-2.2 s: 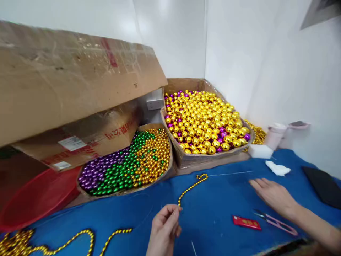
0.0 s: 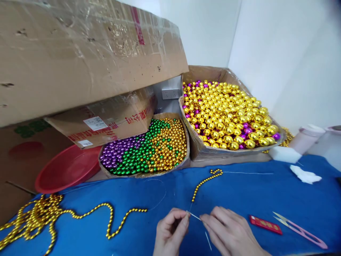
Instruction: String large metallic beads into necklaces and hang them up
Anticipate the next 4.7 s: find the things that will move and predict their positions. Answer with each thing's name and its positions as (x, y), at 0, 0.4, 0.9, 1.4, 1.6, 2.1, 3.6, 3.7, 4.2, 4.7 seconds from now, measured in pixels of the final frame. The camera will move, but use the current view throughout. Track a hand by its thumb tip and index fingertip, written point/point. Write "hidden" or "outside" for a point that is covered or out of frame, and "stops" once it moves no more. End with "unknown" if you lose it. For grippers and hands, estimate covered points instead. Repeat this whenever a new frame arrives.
short gold bead strand with thread: (206, 180) (206, 180) (206, 180) (207, 180) (208, 179) (215, 178) (255, 192) (256, 191) (243, 199) (239, 191)
long beading needle: (196, 217) (197, 219) (198, 219) (197, 221) (195, 218) (201, 210) (248, 43) (252, 37) (194, 98) (185, 117)
left hand: (190, 218)/(192, 219) (191, 218)/(193, 220) (191, 217)/(191, 215) (192, 216)/(191, 214) (192, 209)/(190, 216) (181, 196)/(181, 202) (216, 175)/(217, 181) (213, 184)/(214, 189) (155, 203)/(160, 200) (140, 196)/(144, 196)
right hand: (211, 225)/(201, 221) (211, 226)/(202, 222) (211, 227)/(201, 223) (208, 227)/(201, 226) (208, 228)/(198, 224) (212, 213)/(202, 211) (241, 75)/(235, 85) (239, 76)/(232, 86) (213, 115)/(209, 123) (204, 138)/(195, 139)

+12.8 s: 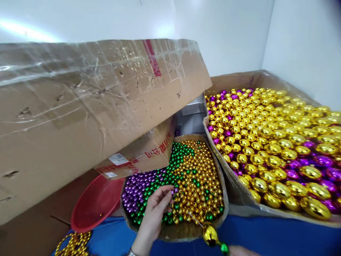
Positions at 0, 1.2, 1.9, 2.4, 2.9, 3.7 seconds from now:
small purple bead: (175, 191) outside hidden hidden outside outside
left hand: (171, 191)/(173, 188) (205, 253)/(209, 255) outside outside outside outside

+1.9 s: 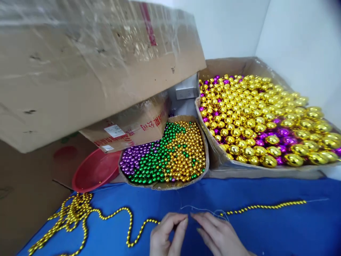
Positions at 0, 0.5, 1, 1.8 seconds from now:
short gold bead strand with thread: (264, 207) (264, 207) (264, 207) (265, 214)
long beading needle: hidden hidden (210, 191) (233, 128)
small green bead: hidden hidden outside (252, 237)
large gold bead: (205, 224) (214, 241) (235, 245) (262, 242)
small purple bead: hidden hidden (238, 237) (273, 243)
left hand: (187, 221)/(190, 219) (184, 245)/(185, 237) (207, 217)/(209, 205) (260, 247)/(246, 208)
right hand: (204, 229)/(193, 219) (206, 229)/(201, 232) (220, 203)/(212, 207) (260, 183)/(240, 187)

